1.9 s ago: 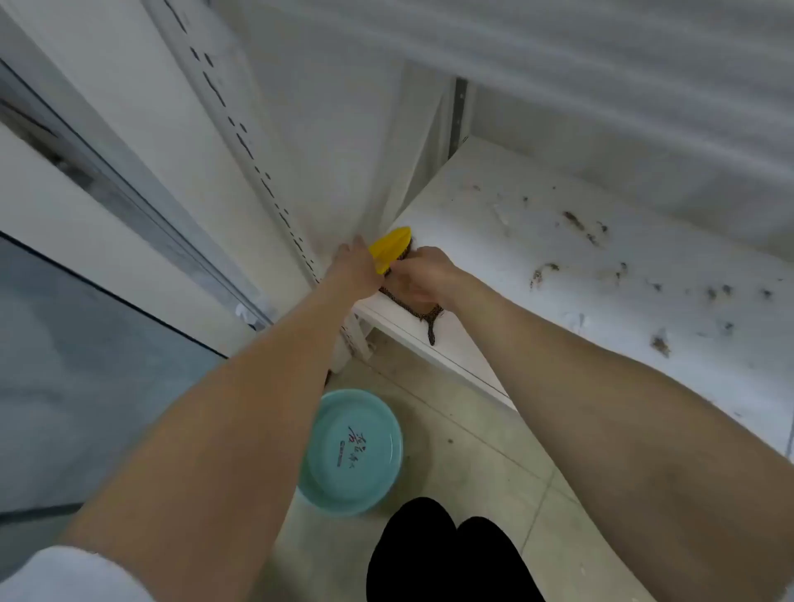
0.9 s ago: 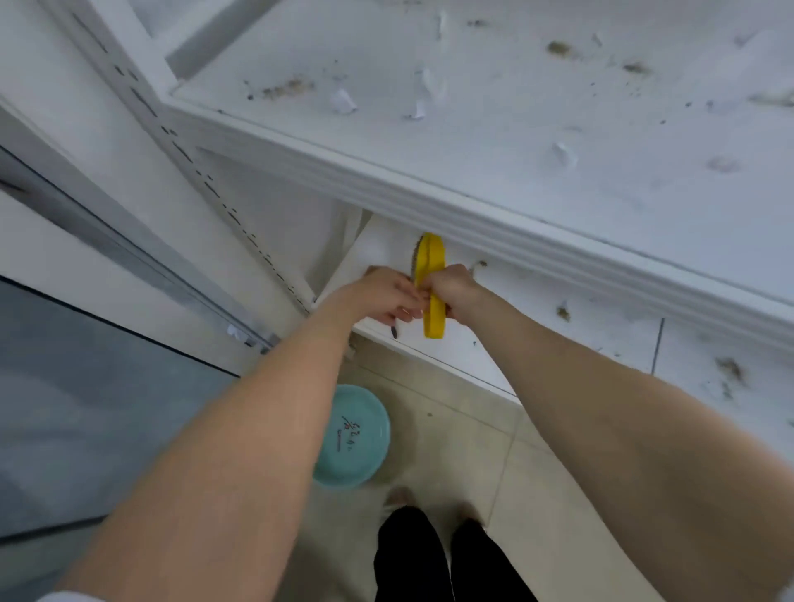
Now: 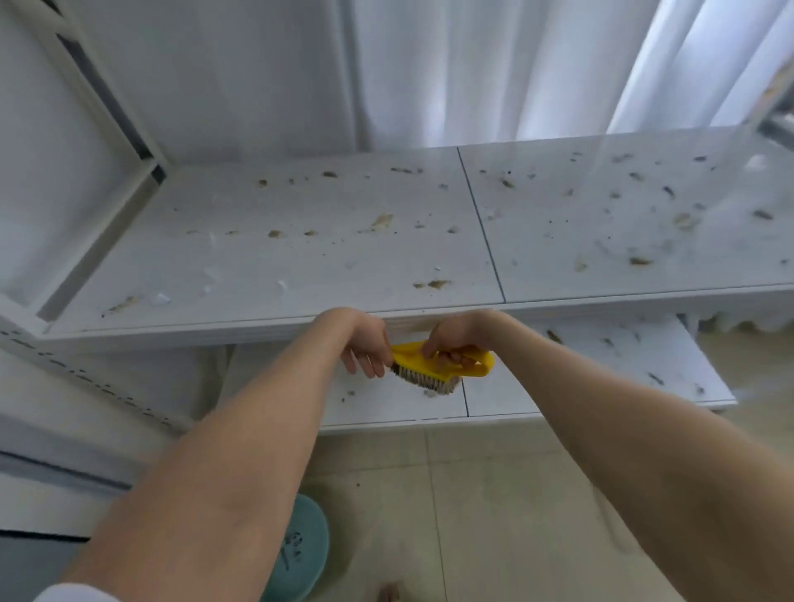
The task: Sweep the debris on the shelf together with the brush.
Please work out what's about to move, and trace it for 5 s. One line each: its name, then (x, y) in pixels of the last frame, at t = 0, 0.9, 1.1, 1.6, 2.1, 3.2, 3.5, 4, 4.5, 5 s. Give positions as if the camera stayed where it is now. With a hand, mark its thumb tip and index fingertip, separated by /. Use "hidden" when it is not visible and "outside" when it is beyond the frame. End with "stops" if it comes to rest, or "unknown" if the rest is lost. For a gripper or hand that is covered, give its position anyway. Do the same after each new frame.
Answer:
yellow scrub brush: (437, 366) (696, 227) (735, 211) outside outside outside outside outside outside (754, 212)
left hand: (392, 360)/(388, 365) (654, 204)/(638, 189) (681, 196)/(671, 184) (788, 205)/(760, 189) outside/(763, 201) (770, 220)/(743, 203) (773, 226)/(738, 207) (745, 224)/(716, 207) (739, 215)/(712, 202) (744, 214)/(718, 206)
right hand: (423, 354)/(437, 358) (681, 238)/(699, 227) (725, 221)/(743, 213) outside outside outside outside outside outside (771, 229)/(761, 205)

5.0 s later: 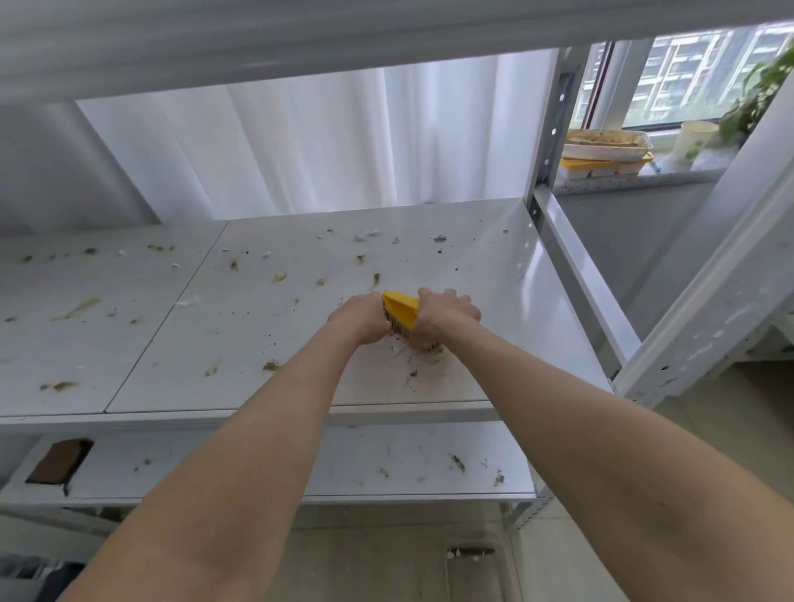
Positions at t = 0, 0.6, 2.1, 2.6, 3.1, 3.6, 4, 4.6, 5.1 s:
yellow scrub brush: (407, 314) (521, 270) (447, 245) (465, 238) (472, 221) (397, 241) (390, 253) (483, 221) (390, 219)
left hand: (384, 317)/(378, 305) (393, 289)/(391, 274) (368, 275)/(365, 258) (380, 271)/(378, 256) (377, 260)/(378, 244) (361, 260)/(364, 253) (354, 270)/(357, 260) (380, 254)/(385, 241) (336, 256)/(339, 244)
right hand: (416, 335)/(425, 304) (518, 276)/(535, 257) (441, 255)/(458, 235) (460, 242)/(477, 223) (471, 223)/(479, 217) (397, 252)/(402, 219) (390, 256)/(398, 233) (483, 225)/(497, 211) (384, 232)/(389, 215)

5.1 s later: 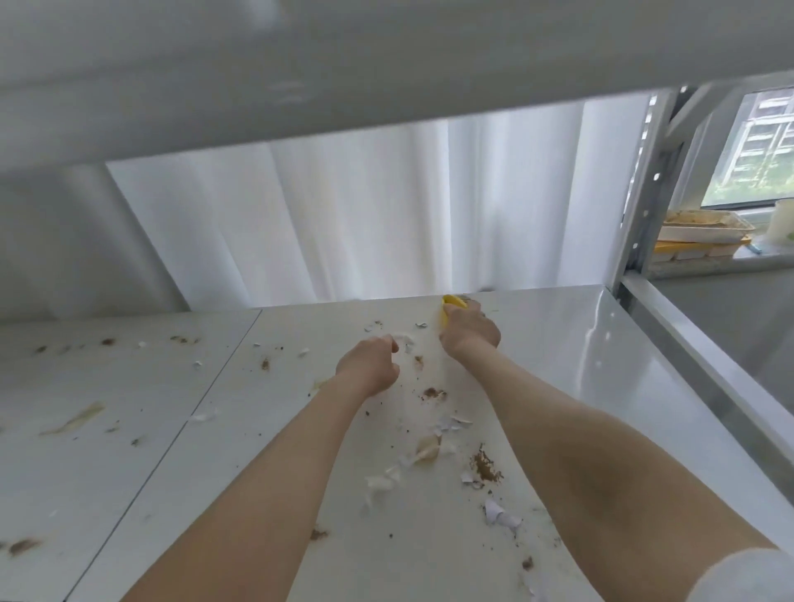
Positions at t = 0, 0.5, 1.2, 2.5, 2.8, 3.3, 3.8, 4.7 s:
yellow scrub brush: (454, 312) (501, 320) (446, 367) (522, 486) (539, 478) (522, 546) (621, 558) (524, 448)
left hand: (391, 358)/(393, 341) (406, 372)/(405, 355) (414, 388)/(411, 372) (450, 513)/(441, 481) (419, 523)/(421, 486) (414, 551)/(416, 515) (390, 542)/(390, 491) (384, 496)/(389, 459)
right hand: (448, 328)/(452, 307) (504, 320)/(517, 337) (439, 372)/(453, 340) (534, 514)/(542, 498) (543, 503)/(565, 489) (529, 586)/(553, 536) (624, 582)/(655, 543) (524, 475)/(546, 434)

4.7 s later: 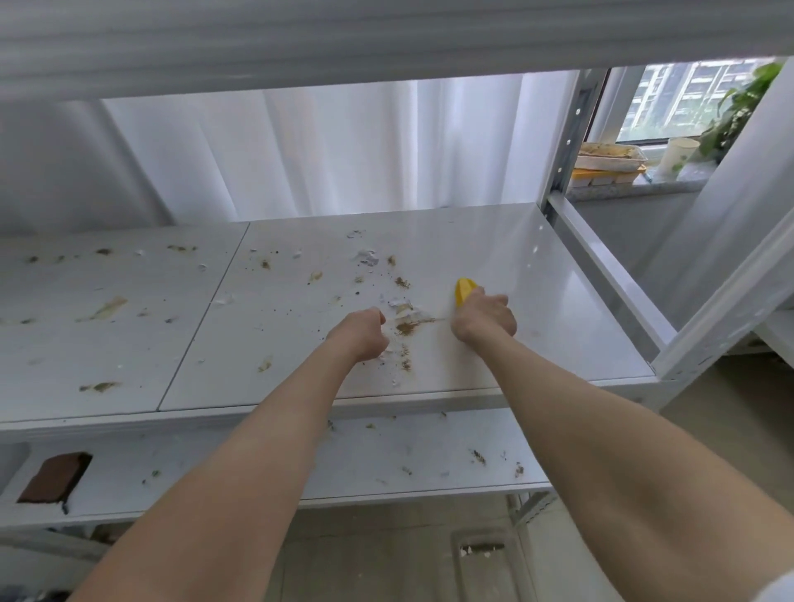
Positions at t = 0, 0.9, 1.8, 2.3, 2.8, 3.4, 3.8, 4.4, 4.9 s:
yellow scrub brush: (469, 300) (425, 296) (436, 318) (462, 281) (379, 266) (364, 263) (416, 246) (441, 253) (382, 260)
left hand: (378, 332)/(378, 315) (356, 332)/(356, 313) (365, 339)/(366, 321) (366, 311)/(368, 301) (349, 281)/(351, 276) (333, 275)/(337, 264) (323, 272)/(327, 262) (323, 278)/(328, 267) (342, 282)/(343, 272)
right hand: (469, 314)/(483, 293) (430, 309)/(441, 296) (441, 336)/(449, 326) (470, 293)/(479, 289) (387, 273)/(393, 271) (369, 277)/(380, 270) (419, 256)/(428, 257) (440, 262)/(453, 261) (379, 274)/(391, 265)

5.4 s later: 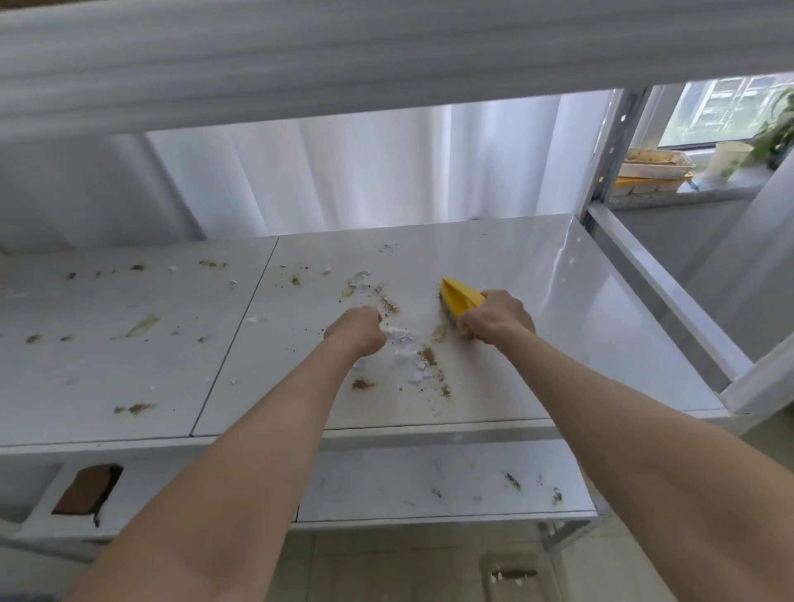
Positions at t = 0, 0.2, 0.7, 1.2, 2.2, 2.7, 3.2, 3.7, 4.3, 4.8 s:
yellow scrub brush: (463, 305) (472, 318) (418, 354) (486, 383) (369, 362) (372, 348) (394, 338) (391, 336) (421, 317) (420, 290)
left hand: (376, 328)/(375, 314) (368, 337)/(369, 319) (350, 365)/(355, 344) (355, 378)/(358, 358) (341, 380)/(342, 363) (335, 375)/(334, 353) (336, 367)/(335, 346) (324, 341)/(326, 324) (324, 329)/(333, 333) (336, 328)/(343, 325)
right hand: (468, 320)/(475, 310) (477, 332)/(486, 325) (417, 374)/(443, 340) (487, 398)/(499, 388) (373, 380)/(386, 366) (378, 366)/(392, 350) (401, 353)/(413, 342) (378, 347)/(397, 340) (418, 310)/(433, 313) (427, 297)/(435, 294)

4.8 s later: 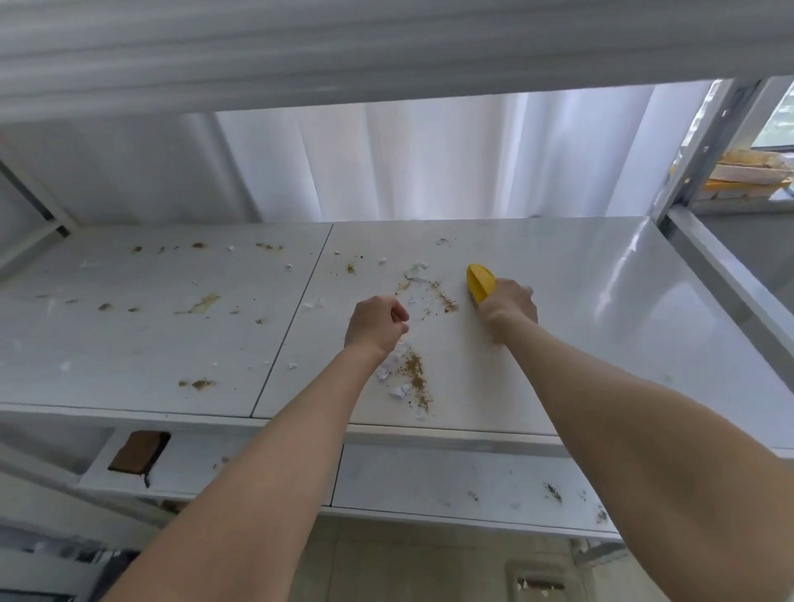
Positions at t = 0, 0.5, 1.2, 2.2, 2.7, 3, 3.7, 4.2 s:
yellow scrub brush: (484, 289) (478, 288) (477, 324) (453, 383) (429, 356) (449, 361) (474, 306) (512, 269)
left hand: (398, 322)/(404, 319) (377, 307)/(381, 314) (361, 333)/(366, 325) (363, 378)/(366, 366) (355, 371)/(358, 352) (356, 371)/(360, 354) (419, 314)/(421, 301) (408, 281)/(409, 274)
right hand: (492, 296)/(499, 294) (483, 290)/(492, 294) (483, 343)/(495, 335) (448, 410)/(465, 409) (426, 373)/(437, 370) (447, 383)/(470, 369) (473, 328)/(481, 312) (513, 275)/(522, 280)

